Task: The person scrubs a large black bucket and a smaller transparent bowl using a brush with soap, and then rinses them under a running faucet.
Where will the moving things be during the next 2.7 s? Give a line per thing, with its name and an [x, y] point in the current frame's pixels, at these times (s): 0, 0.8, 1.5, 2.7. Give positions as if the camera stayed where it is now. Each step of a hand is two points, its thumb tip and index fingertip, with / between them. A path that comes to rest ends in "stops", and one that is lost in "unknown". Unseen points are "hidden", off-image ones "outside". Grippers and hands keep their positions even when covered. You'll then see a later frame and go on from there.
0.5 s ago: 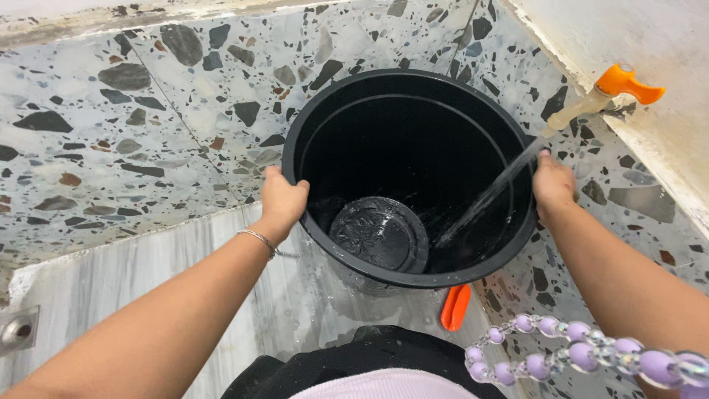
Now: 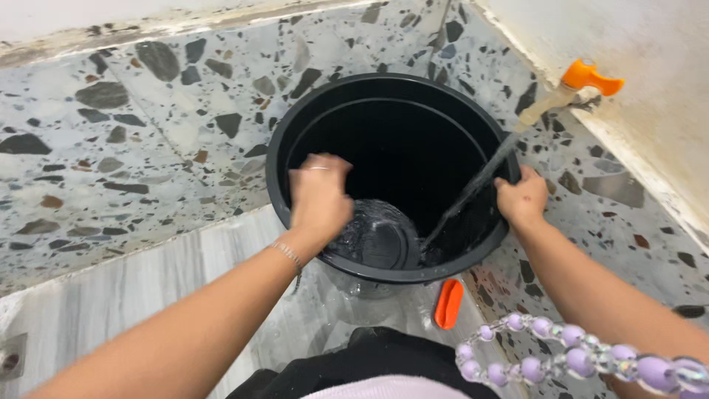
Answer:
large black bucket: [392, 180] [397, 164] stops
left hand: [336, 197]/[338, 166] [394, 160]/[394, 148] [487, 149]/[500, 148] [423, 158]/[431, 169]
right hand: [499, 182]/[509, 170] [484, 132]/[501, 110] [488, 189]/[496, 175] [480, 150]/[489, 155]

